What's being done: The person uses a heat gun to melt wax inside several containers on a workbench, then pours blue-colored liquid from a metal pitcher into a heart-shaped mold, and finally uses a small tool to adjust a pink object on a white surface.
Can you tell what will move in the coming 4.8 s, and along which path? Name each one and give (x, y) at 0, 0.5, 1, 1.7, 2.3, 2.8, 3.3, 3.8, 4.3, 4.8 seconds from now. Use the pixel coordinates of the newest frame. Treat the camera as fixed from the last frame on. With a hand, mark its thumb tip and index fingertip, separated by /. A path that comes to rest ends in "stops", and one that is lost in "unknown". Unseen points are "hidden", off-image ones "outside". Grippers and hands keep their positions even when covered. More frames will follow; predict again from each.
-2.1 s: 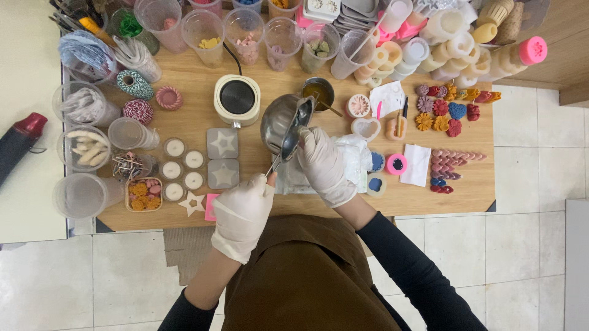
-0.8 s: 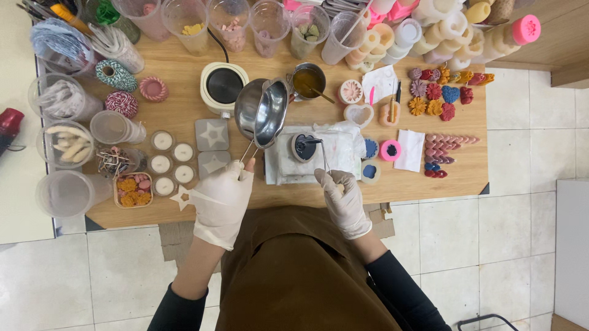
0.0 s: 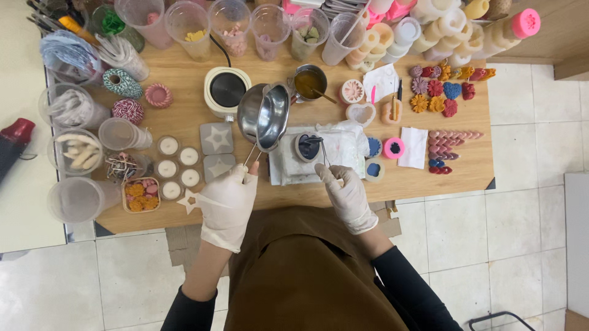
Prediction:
steel melting pot with wire handle: (263, 116) (261, 116) (267, 120) (267, 123) (260, 115) (266, 119) (268, 121) (268, 124) (276, 123) (279, 122)
silver metal spoon: (322, 147) (321, 149) (281, 108) (290, 139) (318, 146) (319, 149) (319, 150) (318, 149) (288, 105) (294, 137)
left hand: (254, 165)/(243, 179) (254, 166)/(242, 181) (257, 171)/(244, 186) (252, 172)/(239, 185) (249, 166)/(237, 178) (254, 168)/(242, 184) (255, 170)/(243, 185) (256, 172)/(244, 185) (263, 176)/(248, 191) (264, 173)/(248, 192)
right hand: (325, 178)/(325, 172) (323, 179)/(323, 183) (295, 139)/(283, 117) (309, 129)/(299, 134) (327, 180)/(319, 163) (327, 183)/(315, 166) (327, 187)/(314, 168) (329, 181)/(320, 164) (303, 135)/(292, 114) (300, 136)/(297, 132)

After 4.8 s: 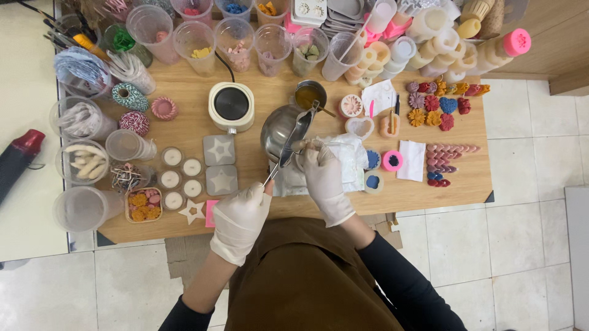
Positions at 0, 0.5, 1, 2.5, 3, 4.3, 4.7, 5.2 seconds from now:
steel melting pot with wire handle: (285, 134) (263, 128) (261, 126) (267, 129) (224, 112) (232, 100) stops
silver metal spoon: (298, 149) (324, 150) (319, 160) (259, 142) (229, 109) stops
left hand: (270, 183)/(255, 202) (252, 176)/(241, 186) (251, 174)/(240, 186) (258, 176)/(250, 195) (207, 148)/(227, 164) (229, 145)/(210, 141) (244, 146)/(226, 139) (249, 145)/(230, 138)
right hand: (305, 148)/(302, 144) (347, 166)/(340, 159) (332, 194)/(320, 176) (285, 145)/(277, 135) (297, 161)/(288, 146) (326, 97)/(321, 97) (328, 107)/(321, 105) (331, 106)/(324, 105)

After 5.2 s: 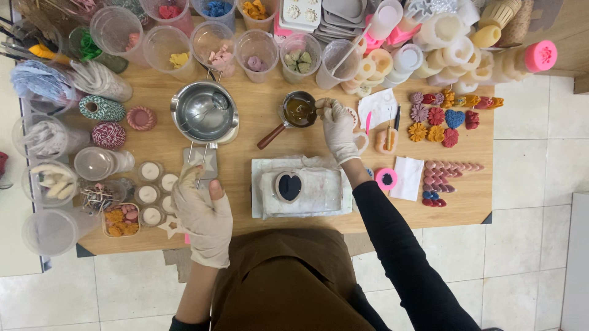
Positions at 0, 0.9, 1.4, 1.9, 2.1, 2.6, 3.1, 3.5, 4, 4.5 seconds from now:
left hand: (219, 180)/(199, 168) (207, 191)/(199, 182) (218, 190)/(211, 180) (254, 179)/(247, 166) (264, 159)/(258, 142) (267, 147)/(260, 128) (269, 147)/(264, 132) (268, 147)/(261, 128) (269, 147)/(262, 129) (269, 147)/(265, 134)

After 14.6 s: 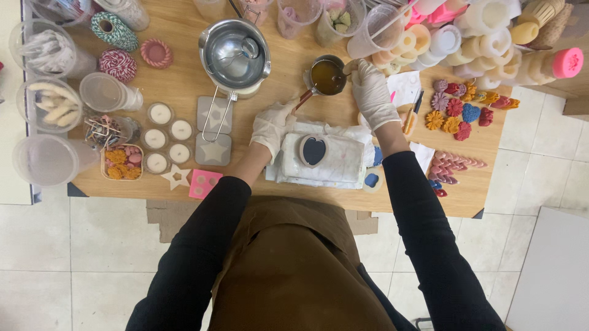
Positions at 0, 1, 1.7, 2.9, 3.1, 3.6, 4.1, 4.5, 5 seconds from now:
right hand: (355, 72)/(348, 72) (354, 74)/(347, 74) (355, 73)/(348, 74) (348, 71)/(341, 66) (347, 74)/(339, 73) (351, 74)/(342, 72) (357, 76)/(347, 74) (345, 78)/(337, 77) (363, 75)/(356, 71)

